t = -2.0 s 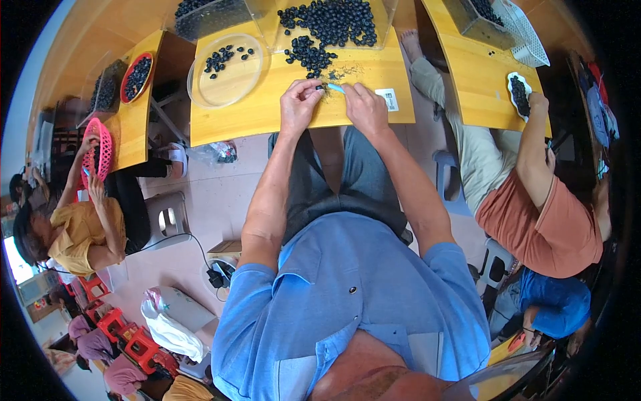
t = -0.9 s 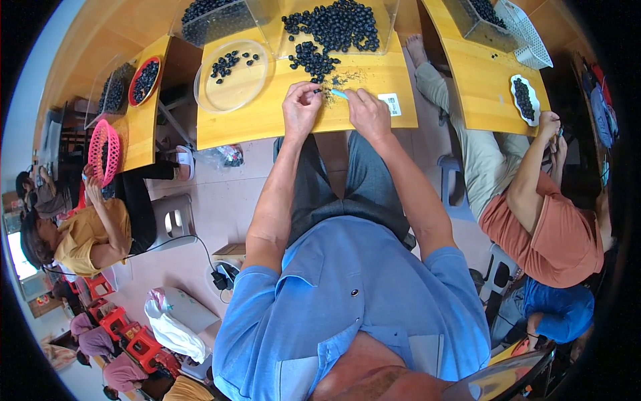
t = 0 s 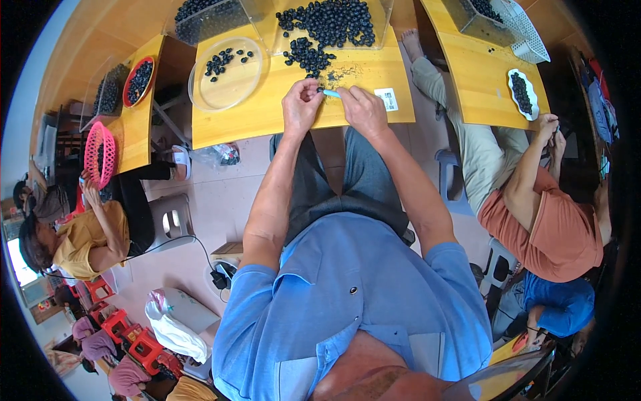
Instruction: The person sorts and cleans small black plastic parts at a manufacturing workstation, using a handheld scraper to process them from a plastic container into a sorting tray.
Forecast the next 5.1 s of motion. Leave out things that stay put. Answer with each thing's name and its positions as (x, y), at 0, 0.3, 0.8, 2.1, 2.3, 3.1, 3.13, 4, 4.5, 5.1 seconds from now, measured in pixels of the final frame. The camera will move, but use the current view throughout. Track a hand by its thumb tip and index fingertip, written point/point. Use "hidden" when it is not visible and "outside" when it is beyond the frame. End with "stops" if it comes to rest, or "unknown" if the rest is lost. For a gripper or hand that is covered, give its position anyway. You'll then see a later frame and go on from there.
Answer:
left hand: (322, 93)/(317, 82) (324, 93)/(317, 81) (323, 93)/(315, 80) (310, 77)/(303, 71) (312, 77)/(305, 72) (320, 92)/(315, 82) stops

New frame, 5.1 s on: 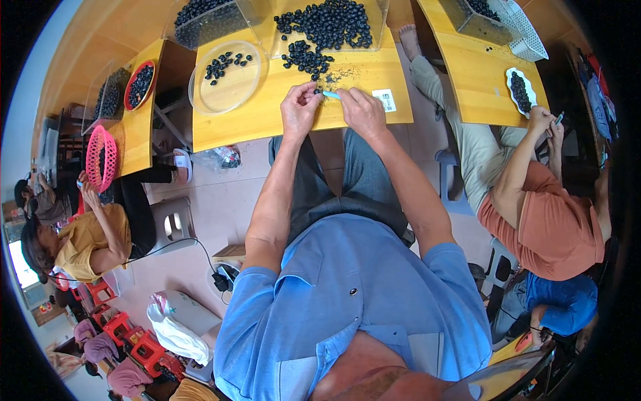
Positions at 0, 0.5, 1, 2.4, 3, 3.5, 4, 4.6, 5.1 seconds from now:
left hand: (320, 96)/(314, 84) (320, 94)/(314, 88) (321, 94)/(314, 83) (322, 97)/(316, 83) (321, 97)/(315, 86) (319, 94)/(317, 86) (271, 83)/(265, 77) (304, 70)/(298, 63) (291, 88)/(289, 85)

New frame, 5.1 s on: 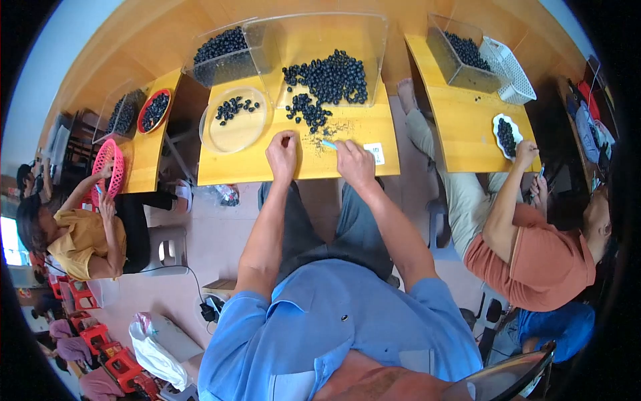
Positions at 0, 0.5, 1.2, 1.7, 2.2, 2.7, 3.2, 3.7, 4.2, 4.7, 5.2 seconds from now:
light blue handheld scraper: (330, 144) (333, 146) (336, 138) (326, 139) (333, 138) (344, 135) (339, 133) (334, 142) (332, 145) (333, 144) (337, 139)
small black plastic part: hidden (285, 140) hidden hidden (287, 127) (294, 132) (316, 135) (321, 141) stops
left hand: (291, 138)/(290, 134) (295, 136)/(290, 133) (292, 127)/(292, 124) (284, 131)/(284, 127) (293, 128)/(290, 123) (299, 135)/(295, 128) (317, 137)/(315, 131) (323, 145)/(320, 135) stops
right hand: (341, 150)/(339, 145) (342, 150)/(339, 146) (344, 143)/(343, 141) (338, 145)/(336, 143) (341, 145)/(340, 141) (343, 138)/(344, 133) (343, 137)/(341, 130) (345, 148)/(341, 137) (345, 152)/(338, 139) (345, 151)/(339, 139) (348, 146)/(343, 137)

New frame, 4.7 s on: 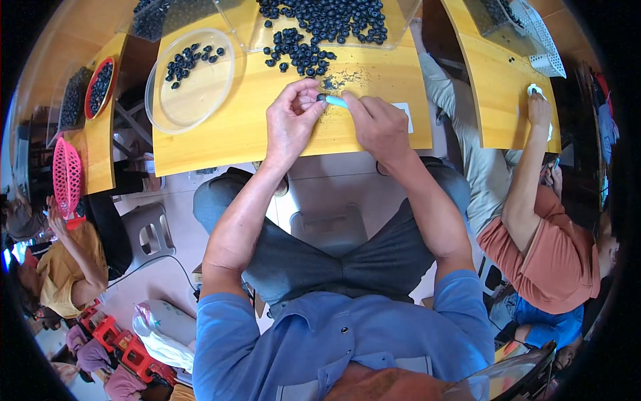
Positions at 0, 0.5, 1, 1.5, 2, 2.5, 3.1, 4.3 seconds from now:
small black plastic part: (322, 97) (325, 101) (321, 97) (314, 96) (206, 72) (207, 80) (212, 77) hidden
left hand: (324, 104)/(317, 82) (327, 107)/(314, 83) (322, 102)/(322, 91) (316, 100)/(313, 90) (208, 73)/(202, 69) (210, 80)/(208, 73) (218, 77)/(211, 62) (309, 102)/(310, 91)

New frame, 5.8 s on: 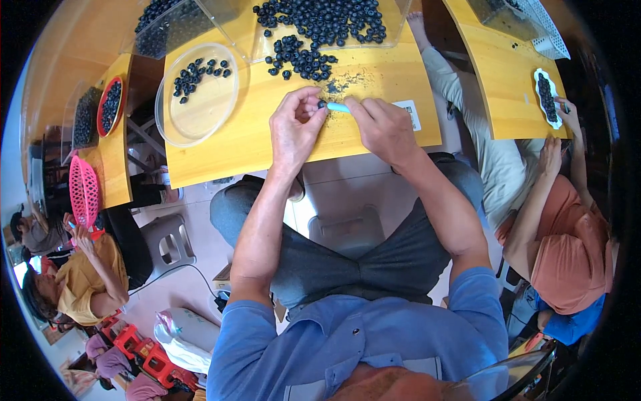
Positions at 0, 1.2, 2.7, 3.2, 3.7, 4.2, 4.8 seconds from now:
small black plastic part: hidden hidden (287, 74) (289, 86) (316, 92) (316, 98) (322, 100)
left hand: (326, 110)/(318, 90) (325, 111)/(312, 94) (287, 83)/(284, 72) (294, 90)/(287, 82) (314, 94)/(314, 85) (319, 103)/(313, 92) (326, 105)/(318, 92)

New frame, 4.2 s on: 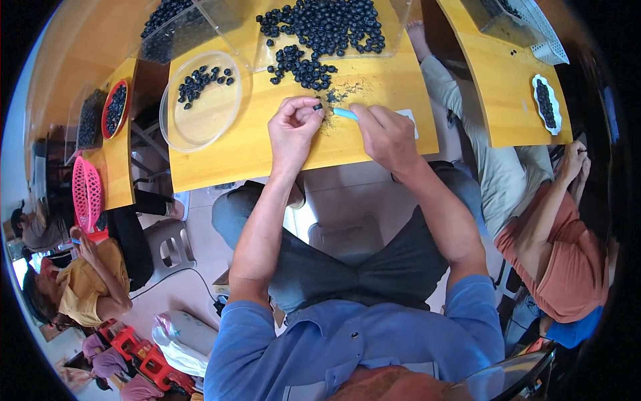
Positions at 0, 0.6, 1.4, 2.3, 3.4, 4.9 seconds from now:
small black plastic part: (317, 106) (323, 109) (325, 111) (326, 111) (220, 89) hidden
left hand: (320, 111)/(315, 100) (327, 114)/(320, 100) (329, 117)/(320, 96) (328, 117)/(322, 103) (232, 91)/(222, 81) (329, 117)/(322, 100)

